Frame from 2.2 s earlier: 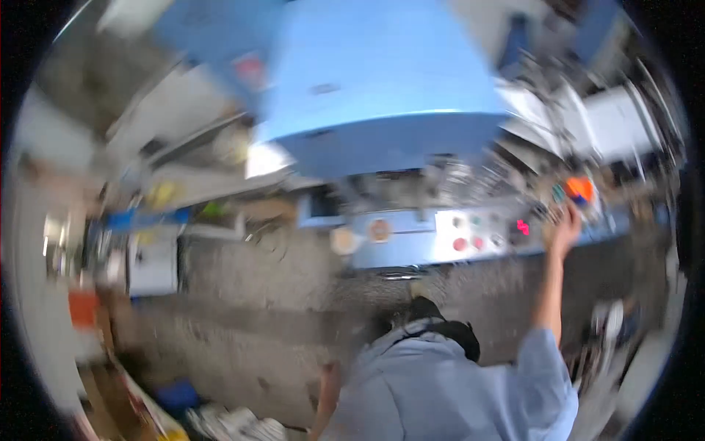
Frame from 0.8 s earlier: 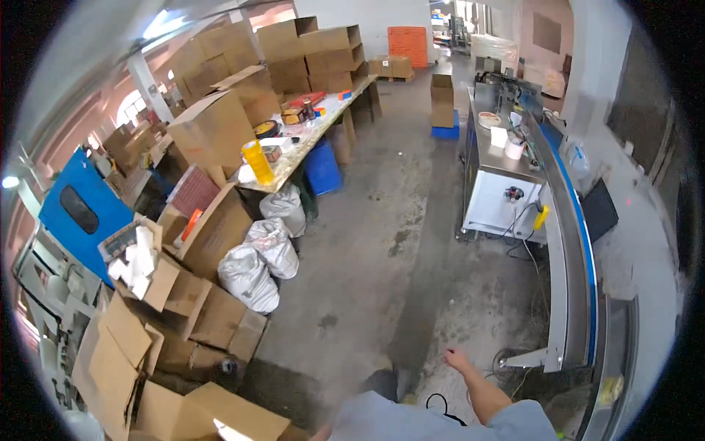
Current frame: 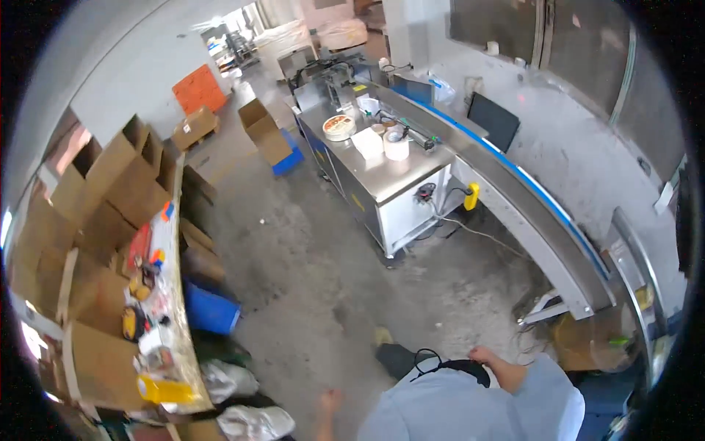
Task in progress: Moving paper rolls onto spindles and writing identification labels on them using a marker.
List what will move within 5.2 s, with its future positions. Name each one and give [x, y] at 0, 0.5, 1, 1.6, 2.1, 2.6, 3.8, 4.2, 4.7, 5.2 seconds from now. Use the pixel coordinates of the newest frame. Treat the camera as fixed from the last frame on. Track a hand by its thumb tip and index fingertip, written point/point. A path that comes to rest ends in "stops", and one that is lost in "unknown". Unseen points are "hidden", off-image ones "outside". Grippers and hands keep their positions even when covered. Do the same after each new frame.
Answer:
left hand: [337, 390]/[339, 394] [307, 349]/[310, 350] [256, 269]/[259, 276] [280, 252]/[284, 261] [253, 224]/[256, 230] [249, 229]/[249, 234] [252, 250]/[253, 254] [258, 254]/[260, 259] [252, 305]/[259, 305] [278, 279]/[284, 277]
right hand: [467, 356]/[469, 360] [380, 253]/[383, 255] [366, 220]/[368, 224] [333, 167]/[335, 169] [344, 158]/[346, 159] [361, 135]/[364, 137] [371, 109]/[376, 108] [317, 145]/[320, 149] [229, 204]/[233, 204] [191, 264]/[192, 265]

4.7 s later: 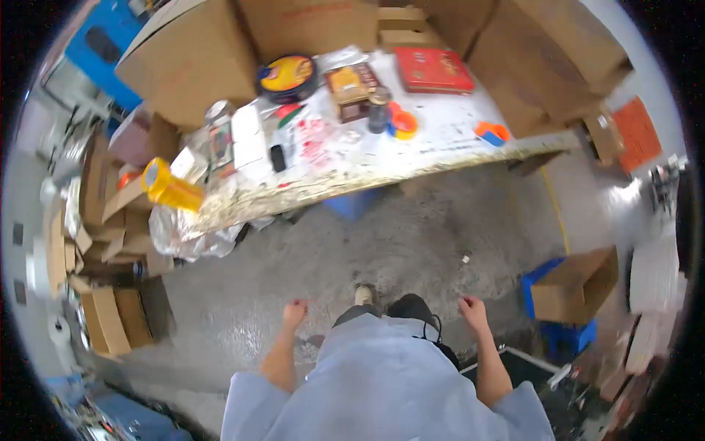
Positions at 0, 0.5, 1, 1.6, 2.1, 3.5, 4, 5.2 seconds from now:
black marker pen: hidden hidden [209, 165] [209, 165] hidden [209, 314] [160, 330] [118, 352]
left hand: [305, 302]/[307, 308] [322, 354]/[324, 358] [259, 227]/[252, 231] [221, 193]/[216, 189] [262, 272]/[265, 275] [218, 409]/[227, 411] [205, 409]/[214, 411] [143, 408]/[146, 410]
right hand: [461, 301]/[461, 302] [388, 195]/[389, 193] [404, 189]/[407, 193] [448, 248]/[450, 253] [365, 212]/[366, 211] [198, 326]/[202, 324] [148, 346]/[147, 343] [109, 361]/[111, 359]

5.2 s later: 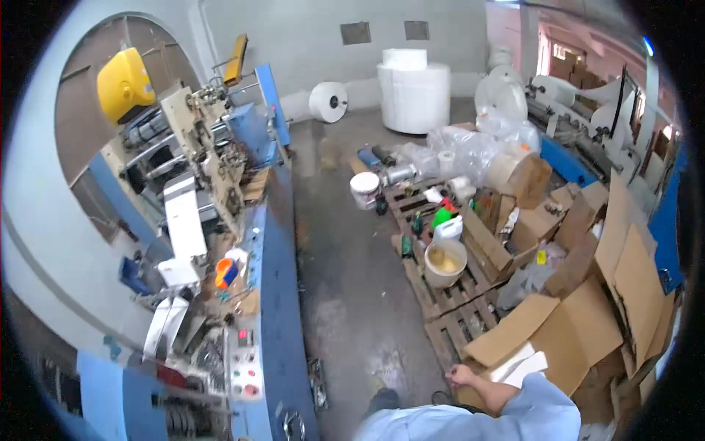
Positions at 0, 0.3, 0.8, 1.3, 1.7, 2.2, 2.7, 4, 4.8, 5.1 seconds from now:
black marker pen: [451, 375] [454, 351] [408, 279] [393, 230] [374, 208] [364, 169] [350, 142] [326, 110] [310, 106] [322, 101]
black marker cap: hidden hidden hidden hidden hidden hidden hidden [312, 93] [298, 91] hidden
left hand: [346, 437]/outside [318, 354]/[320, 359] [301, 299]/[301, 302] [299, 243]/[298, 248] [297, 193]/[295, 197] [298, 163]/[297, 168] [314, 119]/[314, 123] [311, 93]/[312, 95] [298, 90]/[299, 91] [293, 91]/[293, 94]
right hand: [445, 376]/[450, 379] [444, 345]/[446, 345] [396, 256]/[399, 260] [370, 204]/[374, 208] [359, 181]/[360, 187] [346, 144]/[349, 147] [336, 118]/[336, 120] [315, 91]/[315, 93] [298, 90]/[299, 91] [303, 86]/[303, 87]

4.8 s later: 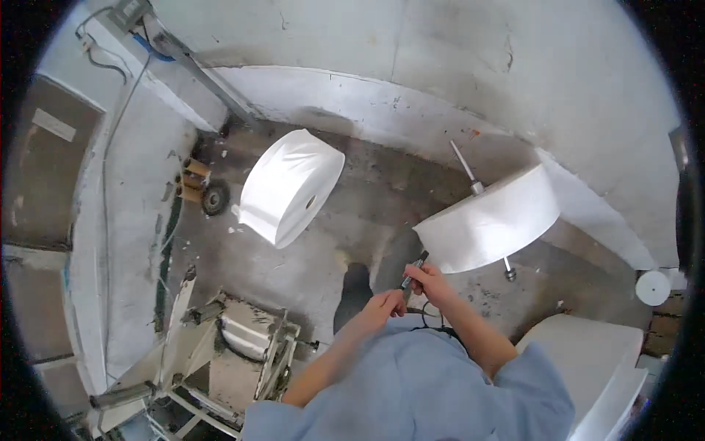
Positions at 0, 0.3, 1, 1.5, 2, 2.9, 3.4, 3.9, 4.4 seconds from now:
black marker pen: [415, 269] [462, 177] [393, 178] [385, 188] [362, 193] [285, 197] [284, 207] [269, 215] [253, 225]
white paper roll: [291, 187] [291, 187] [297, 185] [292, 202] [276, 235] [269, 248] [266, 250] stops
black marker cap: [403, 287] hidden hidden hidden hidden [216, 225] [214, 229] [212, 233] [213, 236]
left hand: [401, 292]/[403, 307] [383, 244]/[373, 251] [282, 147]/[282, 146] [257, 175]/[255, 173] [224, 212]/[222, 214] [213, 226]/[213, 227] [217, 229]/[215, 231] stops
right hand: [408, 268]/[408, 278] [460, 173]/[457, 181] [388, 178]/[387, 178] [380, 188]/[379, 188] [356, 193]/[357, 195] [290, 200]/[287, 197] [286, 209]/[285, 204] [273, 215]/[270, 211] [259, 224]/[254, 223]

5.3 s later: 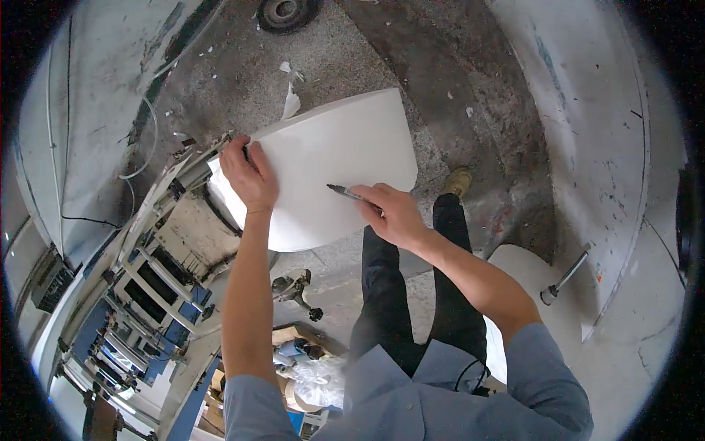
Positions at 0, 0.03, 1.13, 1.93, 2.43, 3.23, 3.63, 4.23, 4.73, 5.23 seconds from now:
black marker pen: [354, 196] [354, 196] [354, 188] [372, 183] [381, 185] [356, 189] [361, 190] [369, 177] [375, 185] [391, 181]
black marker cap: [247, 152] [247, 152] hidden [245, 151] [231, 157] [220, 163] stops
right hand: [364, 203]/[357, 190] [364, 203]/[357, 190] [367, 200]/[362, 188] [383, 194]/[377, 183] [388, 192]/[385, 178] [367, 199]/[362, 187] [371, 196]/[368, 184] [377, 186]/[375, 173] [383, 193]/[380, 181] [397, 187]/[396, 176]

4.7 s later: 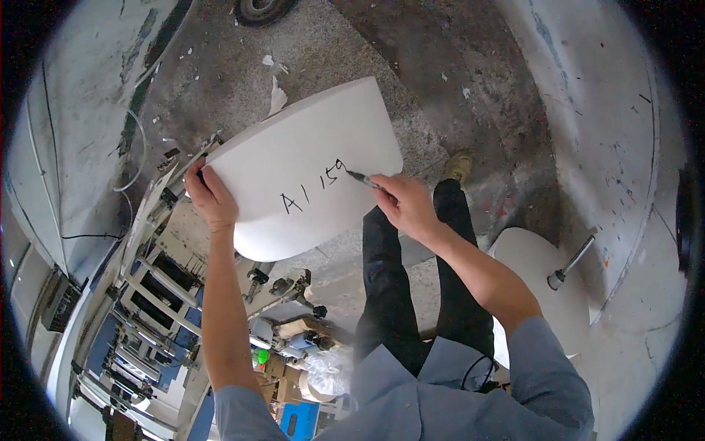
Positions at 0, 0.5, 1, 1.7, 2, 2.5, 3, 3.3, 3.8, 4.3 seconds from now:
black marker pen: [370, 183] [387, 178] [375, 168] [376, 158] [383, 163] [387, 160] [391, 147] [387, 152] [389, 141] [402, 145]
left hand: [206, 167]/[202, 160] [203, 168]/[200, 161] [197, 171]/[195, 164] [196, 173]/[193, 165] [195, 173]/[193, 165] [193, 173]/[190, 165] [191, 175]/[189, 166] stops
right hand: [379, 191]/[375, 179] [395, 184]/[392, 172] [382, 176]/[380, 162] [383, 166]/[381, 153] [387, 173]/[386, 161] [390, 167]/[390, 155] [395, 157]/[395, 145] [391, 163]/[392, 151] [395, 148]/[395, 138] [402, 151]/[404, 141]

